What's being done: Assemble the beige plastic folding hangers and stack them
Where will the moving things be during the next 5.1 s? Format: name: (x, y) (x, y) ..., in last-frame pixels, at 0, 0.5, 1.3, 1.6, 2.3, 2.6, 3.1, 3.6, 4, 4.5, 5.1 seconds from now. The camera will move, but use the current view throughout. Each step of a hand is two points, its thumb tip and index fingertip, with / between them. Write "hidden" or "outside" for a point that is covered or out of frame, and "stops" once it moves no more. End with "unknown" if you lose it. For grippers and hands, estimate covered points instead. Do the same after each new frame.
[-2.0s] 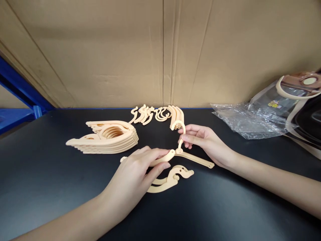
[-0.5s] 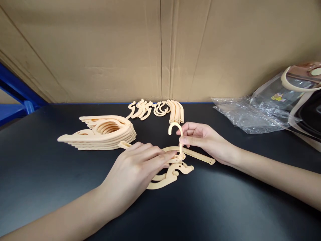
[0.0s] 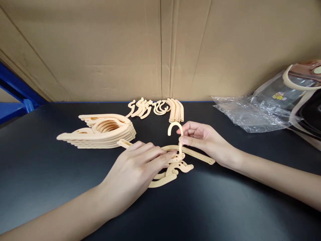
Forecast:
beige hanger hook: (181, 128) (181, 127) (183, 124) (184, 124) (183, 123) (170, 120) (157, 119) (159, 122) (161, 124) (165, 126) (164, 124)
long beige hanger arm: (149, 154) (149, 154) (146, 153) (146, 154) (145, 154) (151, 165) (137, 168) (138, 171) (139, 172) (142, 174) (142, 173)
long beige hanger arm: (191, 152) (191, 152) (191, 152) (191, 152) (191, 152) (188, 151) (187, 142) (185, 147) (184, 149) (184, 151) (184, 153)
left hand: (163, 158)/(177, 156) (159, 158)/(175, 155) (161, 157)/(173, 148) (160, 157)/(171, 149) (163, 156)/(171, 150) (166, 158)/(168, 145) (162, 137)/(166, 145) (162, 141)/(168, 147) (164, 141)/(172, 144) (166, 145)/(172, 150) (166, 149)/(171, 146)
right hand: (177, 142)/(180, 138) (177, 138)/(183, 138) (177, 139)/(186, 137) (179, 140)/(186, 137) (178, 140)/(184, 137) (175, 152)/(180, 146) (188, 139)/(185, 144) (176, 147)/(177, 147) (175, 151)/(178, 149) (175, 152)/(180, 150) (175, 156)/(183, 153)

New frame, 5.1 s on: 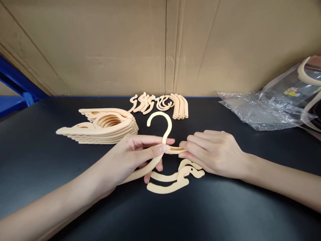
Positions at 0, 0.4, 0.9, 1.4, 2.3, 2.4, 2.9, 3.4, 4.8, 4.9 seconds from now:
beige hanger hook: (168, 119) (172, 118) (178, 120) (180, 126) (180, 123) (182, 127) (181, 134) (182, 135) stops
long beige hanger arm: (145, 170) (147, 164) (134, 166) (132, 161) (179, 155) (182, 153) (185, 151) (185, 151) (185, 152) (194, 151)
long beige hanger arm: (190, 151) (191, 151) (191, 152) (194, 142) (184, 116) (183, 120) (181, 129) stops
curved beige hanger end piece: (174, 177) (174, 177) (174, 177) (174, 177) (174, 177) (174, 177) (174, 177) (174, 177) (181, 170) (176, 158)
curved beige hanger end piece: (181, 182) (181, 182) (181, 182) (181, 182) (181, 182) (181, 182) (181, 182) (181, 182) (184, 179) (188, 187)
left hand: (171, 146)/(175, 143) (169, 146)/(171, 160) (169, 155)/(160, 164) (170, 160)/(171, 148) (170, 160)/(172, 154) (169, 158)/(172, 152) (164, 155)/(175, 147) (164, 156)/(176, 149) (170, 170)/(184, 163) (162, 158)/(177, 154)
right hand: (180, 154)/(187, 151) (181, 154)/(185, 152) (181, 155)/(185, 153) (184, 153)/(186, 147) (196, 133)/(193, 132) (199, 132)/(193, 132) (198, 134)/(187, 137) (194, 133)/(187, 138) stops

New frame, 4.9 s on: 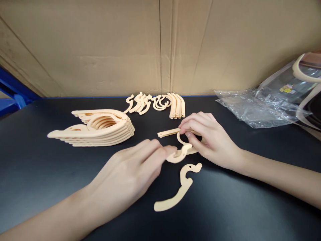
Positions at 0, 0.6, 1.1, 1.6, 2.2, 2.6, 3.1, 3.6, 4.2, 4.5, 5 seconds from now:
long beige hanger arm: (191, 151) (183, 153) (182, 152) (179, 151) (177, 153) (177, 156) (180, 159) (179, 159) (179, 159) (179, 159) (185, 160)
long beige hanger arm: (179, 130) (180, 129) (179, 130) (176, 129) (179, 126) (180, 127) (181, 136) (181, 134) (179, 136) (177, 133) (177, 129)
curved beige hanger end piece: (173, 159) (156, 155) (152, 161) (149, 154) (151, 161) (155, 162) (158, 162) (160, 164) hidden hidden hidden
left hand: (158, 159)/(173, 155) (166, 159)/(166, 147) (166, 160)/(154, 158) (155, 153)/(147, 166) (168, 162)/(146, 168) (169, 164)/(152, 166) (171, 166)/(151, 168) (170, 166)/(153, 166) (169, 167)/(151, 170) (169, 165)/(150, 173) (169, 171)/(150, 176)
right hand: (189, 132)/(184, 137) (184, 154)/(173, 151) (176, 157)/(177, 152) (177, 153)/(178, 152) (176, 154)/(179, 153) (177, 154)/(180, 157) (176, 164)/(182, 161) (175, 164)/(181, 161) (176, 165)/(178, 160) (177, 164)/(178, 158) (184, 128)/(186, 140)

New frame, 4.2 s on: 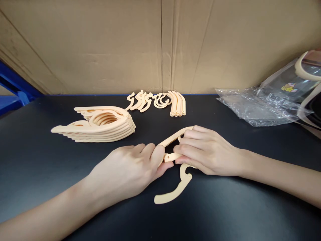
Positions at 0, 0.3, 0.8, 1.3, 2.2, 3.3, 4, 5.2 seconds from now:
beige hanger hook: (179, 138) (177, 135) (176, 131) (172, 129) (169, 130) (162, 160) (157, 156) hidden
long beige hanger arm: (179, 155) (179, 155) (184, 156) (186, 167) (178, 157) (149, 140) (154, 137) (147, 139)
long beige hanger arm: (179, 133) (177, 130) (177, 126) (176, 124) (175, 125) (162, 174) (161, 169) (158, 164)
curved beige hanger end piece: hidden hidden hidden (175, 145) hidden (161, 142) (161, 142) (162, 139)
curved beige hanger end piece: (184, 183) (184, 183) (184, 183) (184, 183) (184, 183) (184, 183) (189, 205) (201, 155)
left hand: (169, 162)/(151, 165) (169, 161)/(151, 169) (168, 167)/(150, 171) (157, 178)/(169, 176) (161, 158)/(165, 161) (155, 145)/(162, 140) (144, 145)/(156, 145) (184, 168)/(182, 168)
right hand: (176, 161)/(178, 156) (176, 159)/(178, 154) (184, 125)/(186, 137) (183, 127)/(178, 133) (182, 130)/(178, 134) (178, 152)/(180, 153) (203, 191)/(207, 201) (201, 157)/(201, 162)

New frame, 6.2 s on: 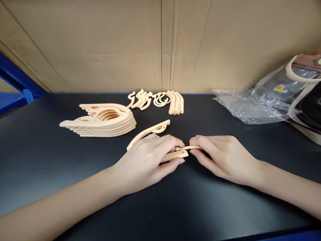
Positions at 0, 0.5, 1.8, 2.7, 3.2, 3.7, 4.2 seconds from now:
long beige hanger arm: (146, 132) (144, 130) (144, 122) stops
curved beige hanger end piece: (157, 131) (154, 127) (153, 118) (155, 120) (157, 121) (156, 117) (155, 117)
curved beige hanger end piece: (197, 147) (198, 146) (198, 151) (198, 161) (198, 160) (199, 155) (199, 161)
left hand: (180, 158)/(182, 150) (180, 155)/(183, 150) (180, 156)/(180, 151) (180, 159)/(181, 161) (180, 159)/(181, 158) (179, 158)/(182, 151) (180, 159)/(183, 158)
right hand: (194, 150)/(194, 153) (194, 149)/(189, 151) (194, 153)/(196, 160) (194, 164)/(199, 164) (192, 163)/(199, 164) (196, 157)/(199, 165) (196, 162)/(200, 167)

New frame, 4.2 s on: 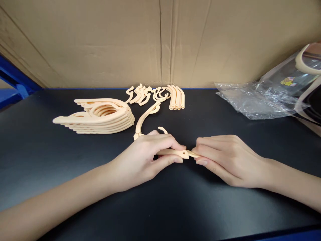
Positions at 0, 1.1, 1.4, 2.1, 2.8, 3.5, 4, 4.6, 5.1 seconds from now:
long beige hanger arm: (162, 152) (164, 156) stops
curved beige hanger end piece: (201, 158) (202, 166) (202, 169) (202, 170) (205, 165) (205, 158) (205, 164) (205, 168) (205, 171)
left hand: (181, 156)/(184, 155) (180, 162)/(186, 156) (180, 164)/(186, 158) (180, 164)/(188, 161) (181, 163)/(189, 161) (179, 160)/(190, 149) (181, 160)/(190, 158) (182, 161)/(191, 157) (178, 162)/(185, 157)
right hand: (197, 159)/(201, 165) (197, 168)/(202, 166) (196, 171)/(201, 166) (197, 171)/(203, 167) (202, 170)/(205, 168) (204, 161)/(207, 166) (203, 167)/(207, 166) (201, 169)/(206, 164) (200, 172)/(204, 167)

